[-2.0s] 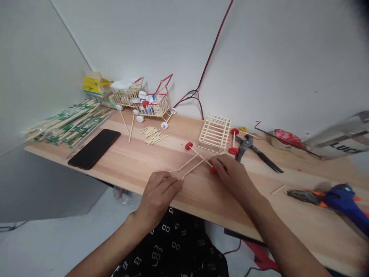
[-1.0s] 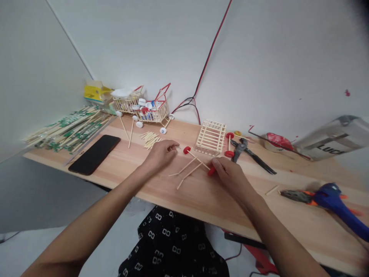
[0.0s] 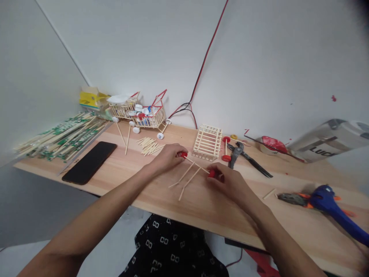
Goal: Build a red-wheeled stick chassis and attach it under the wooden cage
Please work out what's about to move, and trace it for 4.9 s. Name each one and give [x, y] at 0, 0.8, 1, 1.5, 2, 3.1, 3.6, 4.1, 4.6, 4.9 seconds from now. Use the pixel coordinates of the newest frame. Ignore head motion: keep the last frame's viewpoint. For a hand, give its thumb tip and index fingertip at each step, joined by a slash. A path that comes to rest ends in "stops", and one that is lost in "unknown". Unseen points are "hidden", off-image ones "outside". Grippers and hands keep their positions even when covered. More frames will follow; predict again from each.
stick chassis with two red wheels and two bent rails: [194, 169] [198, 168] [200, 164] [212, 153] [214, 148] [211, 146] stops
left hand: [182, 158]/[188, 157] [188, 153]/[195, 152] [193, 148]/[199, 147] [205, 138]/[210, 133] [202, 134]/[207, 128] [193, 145]/[193, 140] [195, 143]/[195, 142] [196, 141]/[193, 146] stops
right hand: [210, 178]/[208, 173] [213, 184]/[212, 182] [214, 182]/[213, 180] [227, 171]/[225, 171] [228, 164]/[225, 164] [229, 149]/[222, 152] [229, 147]/[225, 157] stops

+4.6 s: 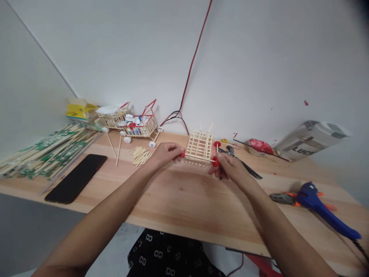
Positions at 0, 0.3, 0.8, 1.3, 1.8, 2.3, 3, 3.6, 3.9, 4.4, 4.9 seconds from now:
left hand: [185, 149]/[184, 155] [185, 149]/[184, 156] [186, 149]/[183, 158] [186, 148]/[184, 157] [185, 147]/[183, 156] [185, 147]/[183, 156] [185, 146]/[183, 156] [186, 146]/[183, 156] [185, 147]/[184, 155] [187, 149]/[187, 154] [194, 161]/[196, 166]
right hand: [216, 152]/[216, 164] [216, 152]/[215, 163] [215, 153]/[216, 163] [215, 153]/[214, 162] [215, 153]/[213, 160] [215, 153]/[212, 160] [215, 153]/[213, 160] [216, 152]/[213, 160] [218, 152]/[216, 162] [223, 153]/[221, 154] [218, 163]/[216, 158]

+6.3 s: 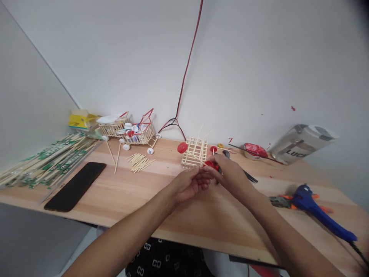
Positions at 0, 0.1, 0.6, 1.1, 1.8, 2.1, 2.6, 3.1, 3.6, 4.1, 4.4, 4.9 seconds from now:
left hand: [204, 165]/[209, 172] [203, 168]/[208, 174] [174, 158]/[175, 158] [179, 157]/[179, 149] [180, 159]/[181, 153] [181, 159]/[181, 154] [181, 160]/[181, 153] [181, 160]/[181, 153] [180, 160]/[180, 153] [180, 160]/[180, 153] [180, 162]/[181, 153] [180, 161]/[183, 154]
right hand: [206, 166]/[209, 166] [207, 165]/[211, 165] [207, 163]/[210, 161] [207, 163]/[212, 161] [207, 164]/[210, 162] [208, 167]/[208, 158] stops

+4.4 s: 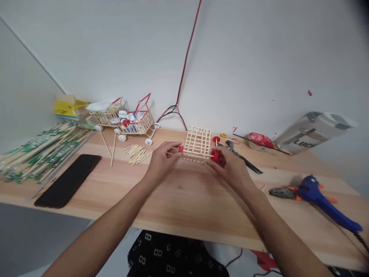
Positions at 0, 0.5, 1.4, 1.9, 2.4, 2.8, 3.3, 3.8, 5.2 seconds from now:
stick chassis with two red wheels and two bent rails: [197, 148] [197, 147] [197, 147] [197, 147] [197, 148] [196, 151] [184, 190] [178, 197] [175, 195]
left hand: [181, 153]/[182, 144] [181, 153]/[184, 145] [181, 151]/[182, 143] [181, 152]/[181, 143] [182, 156]/[185, 148] [180, 157]/[182, 149] [162, 196]/[167, 186] [156, 204]/[160, 192] [170, 165]/[171, 163]
right hand: [209, 161]/[211, 150] [208, 159]/[210, 151] [208, 159]/[210, 151] [210, 159]/[212, 151] [210, 159]/[212, 151] [212, 167]/[215, 156] [198, 216]/[196, 199] [193, 220]/[191, 203] [212, 187]/[207, 186]

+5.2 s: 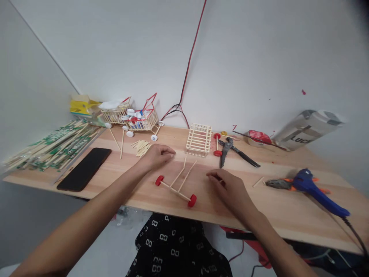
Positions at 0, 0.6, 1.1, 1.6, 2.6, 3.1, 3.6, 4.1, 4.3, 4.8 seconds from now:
left hand: [174, 157]/[175, 155] [188, 162]/[186, 166] [188, 163]/[184, 167] [187, 164]/[183, 168] [187, 169]/[184, 175] [191, 168]/[187, 175] [191, 166]/[189, 170] [190, 165]/[186, 169] [190, 165]/[185, 168] [188, 166]/[184, 172]
right hand: [212, 176]/[207, 176] [196, 163]/[193, 164] [194, 162]/[194, 167] [189, 160]/[188, 161] [190, 158]/[193, 164] [193, 156]/[192, 162] [194, 155]/[191, 160] [194, 151]/[191, 154] [200, 145]/[191, 152] [192, 154]/[191, 156]

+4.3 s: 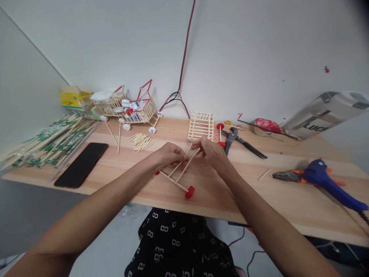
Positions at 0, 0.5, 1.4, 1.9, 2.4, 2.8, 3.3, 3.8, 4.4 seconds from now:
left hand: [190, 158]/[185, 162] [188, 160]/[184, 166] [189, 164]/[185, 169] [185, 162]/[185, 166] [186, 162]/[184, 165] [186, 161]/[183, 166] [180, 161]/[179, 167] [176, 153]/[179, 154] [184, 151]/[181, 155]
right hand: [200, 137]/[192, 145] [192, 147]/[191, 149] [196, 155]/[196, 160] [195, 153]/[194, 159] [193, 154]/[193, 158] [199, 135]/[198, 146] [200, 151]/[201, 160] [200, 152]/[197, 152] [200, 153]/[192, 149]

